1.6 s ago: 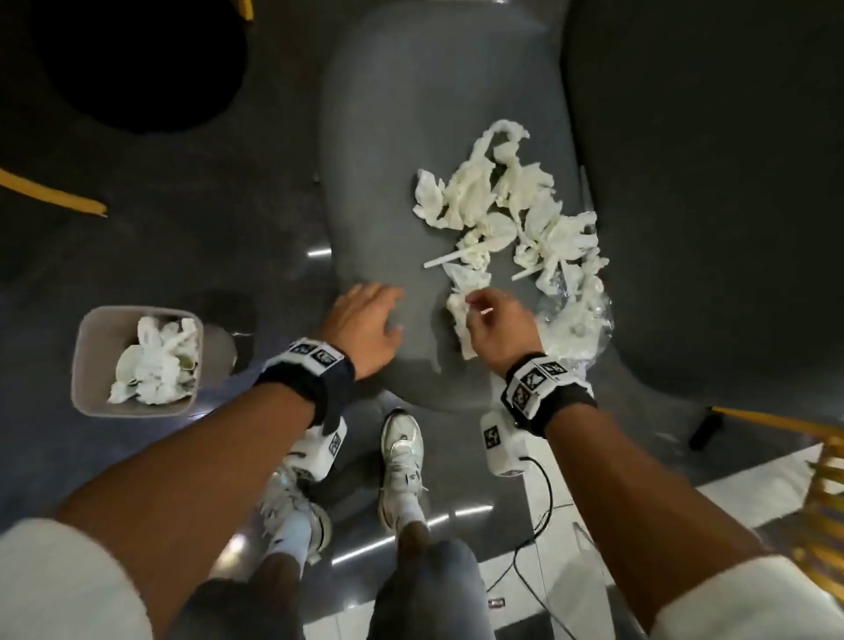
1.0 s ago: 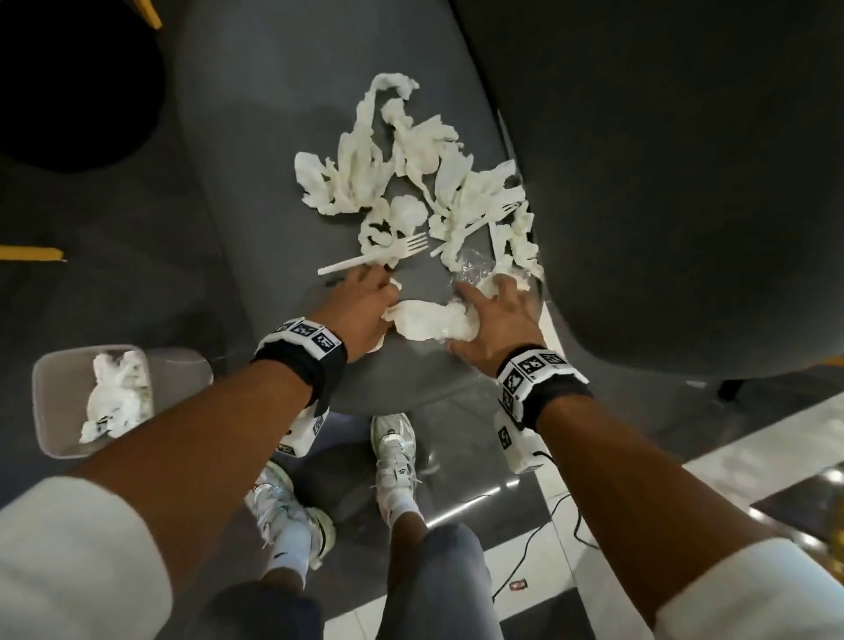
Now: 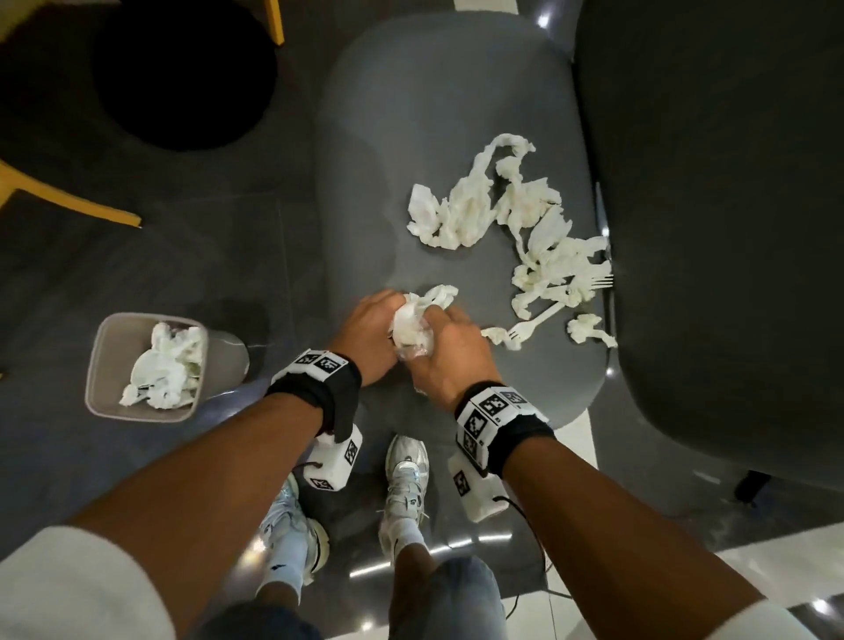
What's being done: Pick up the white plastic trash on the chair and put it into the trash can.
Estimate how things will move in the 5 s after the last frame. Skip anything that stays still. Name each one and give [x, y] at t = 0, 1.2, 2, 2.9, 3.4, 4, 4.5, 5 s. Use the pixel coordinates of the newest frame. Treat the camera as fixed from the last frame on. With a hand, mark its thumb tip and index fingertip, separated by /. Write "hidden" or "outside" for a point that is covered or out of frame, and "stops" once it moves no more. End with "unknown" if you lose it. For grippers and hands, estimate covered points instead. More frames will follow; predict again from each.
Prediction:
wad of white tissue and clear plastic wrap: [417, 321] [74, 362] [108, 370] [74, 356] hidden hidden hidden hidden
bunch of long twisted white tissues: [485, 205] [485, 205] [485, 205] [485, 205] [509, 203] [441, 225] [350, 256] [292, 313]
left hand: [415, 345]/[416, 324] [114, 379]/[105, 359] [102, 395]/[94, 381] [256, 319]/[264, 284] [486, 238]/[476, 179] [374, 242]/[376, 241] [316, 284]/[319, 279] [233, 339]/[237, 326]
right hand: [402, 351]/[421, 323] [112, 370]/[115, 336] [153, 405]/[174, 370] [387, 307]/[385, 299] [568, 302]/[576, 287] [491, 242]/[502, 175] [386, 265]/[382, 246] [328, 309]/[320, 278]

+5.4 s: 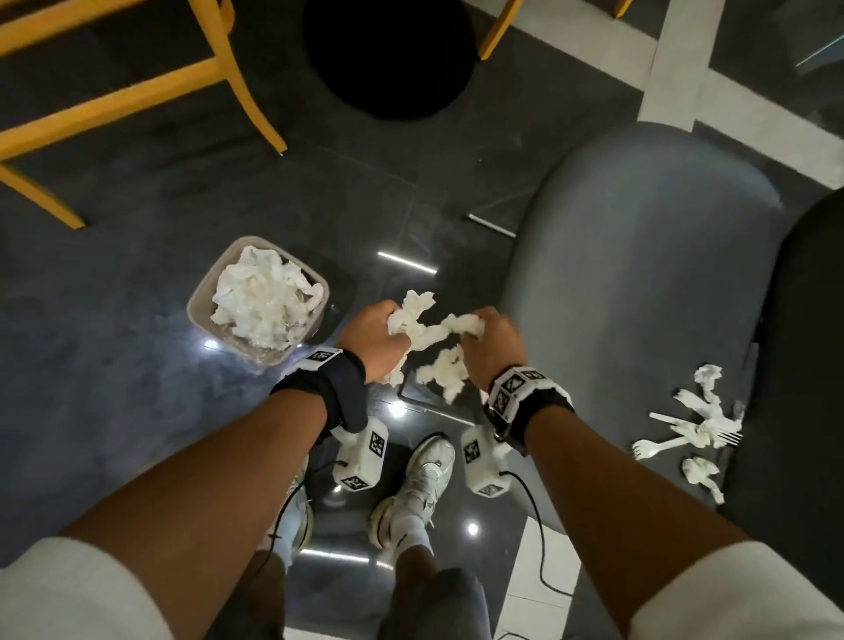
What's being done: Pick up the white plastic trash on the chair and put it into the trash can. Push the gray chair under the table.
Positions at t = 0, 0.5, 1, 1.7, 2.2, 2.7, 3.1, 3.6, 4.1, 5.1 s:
bunch of long twisted white tissues: [429, 337] [234, 276] [246, 288] hidden hidden hidden hidden hidden hidden hidden
white plastic forks with tissue scraps: [699, 428] hidden hidden [698, 420] [689, 425] [652, 392] [603, 327] [356, 302] [276, 278] hidden
left hand: [405, 338]/[412, 326] [242, 313]/[245, 297] [239, 318]/[228, 282] [676, 393]/[688, 363] [723, 456]/[749, 431] [669, 411]/[673, 399] [615, 347]/[617, 339] [355, 324]/[348, 308] [239, 293]/[245, 286] [228, 381]/[236, 387]
right hand: [469, 334]/[469, 322] [267, 293]/[278, 277] [271, 331]/[275, 278] [717, 441]/[734, 438] [663, 447]/[706, 452] [658, 423]/[673, 416] [623, 351]/[622, 349] [361, 323]/[359, 322] [271, 296]/[273, 293] [353, 476]/[348, 492]

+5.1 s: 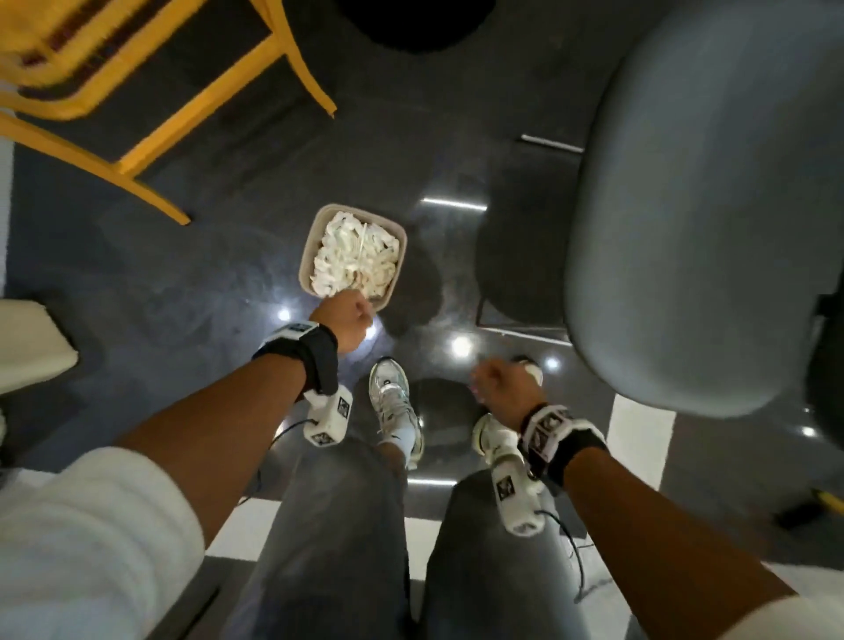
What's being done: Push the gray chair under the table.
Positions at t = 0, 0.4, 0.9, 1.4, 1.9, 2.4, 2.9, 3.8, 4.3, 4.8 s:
gray padded chair: [719, 211] [719, 211] [719, 211] [719, 211] [719, 211] [719, 211] [719, 211] outside outside [837, 175]
left hand: [363, 318]/[368, 322] [386, 448]/[362, 460] [508, 478]/[512, 496] [578, 454]/[588, 479] [714, 500]/[721, 522] outside outside unknown
right hand: [474, 375]/[472, 388] outside outside outside outside outside outside outside unknown

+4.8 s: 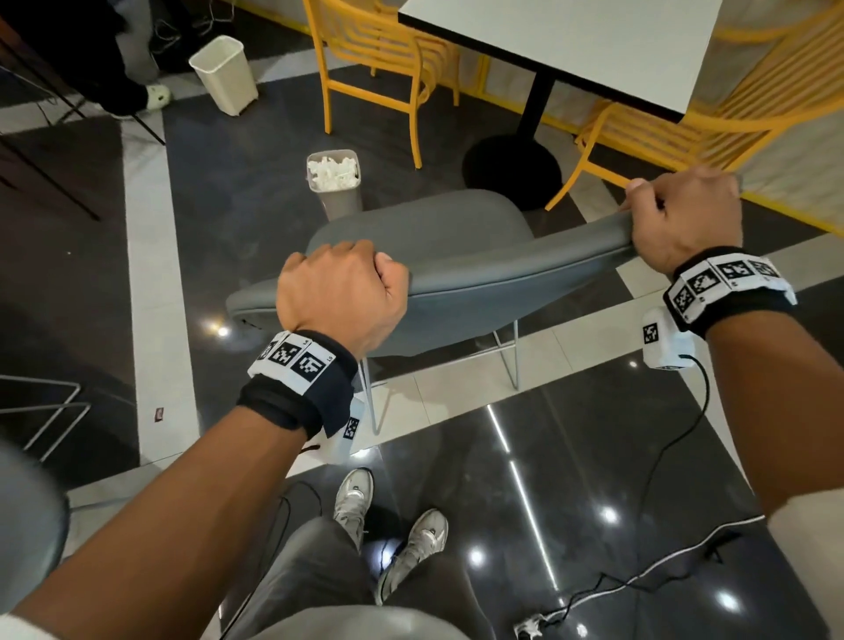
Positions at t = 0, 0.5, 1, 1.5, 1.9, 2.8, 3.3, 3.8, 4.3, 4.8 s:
gray padded chair: [462, 277] [437, 281] [389, 290] [361, 304] [370, 299] [388, 274] [427, 218] [451, 176] [467, 140] [483, 116]
left hand: [379, 256]/[365, 286] [321, 246]/[302, 275] [209, 224]/[201, 242] [147, 216]/[154, 232] [164, 204]/[159, 218] [217, 160]/[218, 178] [293, 74]/[291, 96] [342, 20]/[341, 46] outside/[373, 2] outside
right hand: [641, 175]/[642, 207] [606, 204]/[613, 243] [500, 268]/[504, 310] [417, 318]/[420, 354] [423, 309]/[426, 345] [468, 257]/[470, 281] [521, 159]/[520, 187] [552, 95]/[550, 127] [573, 46]/[573, 74] [601, 6]/[602, 36]

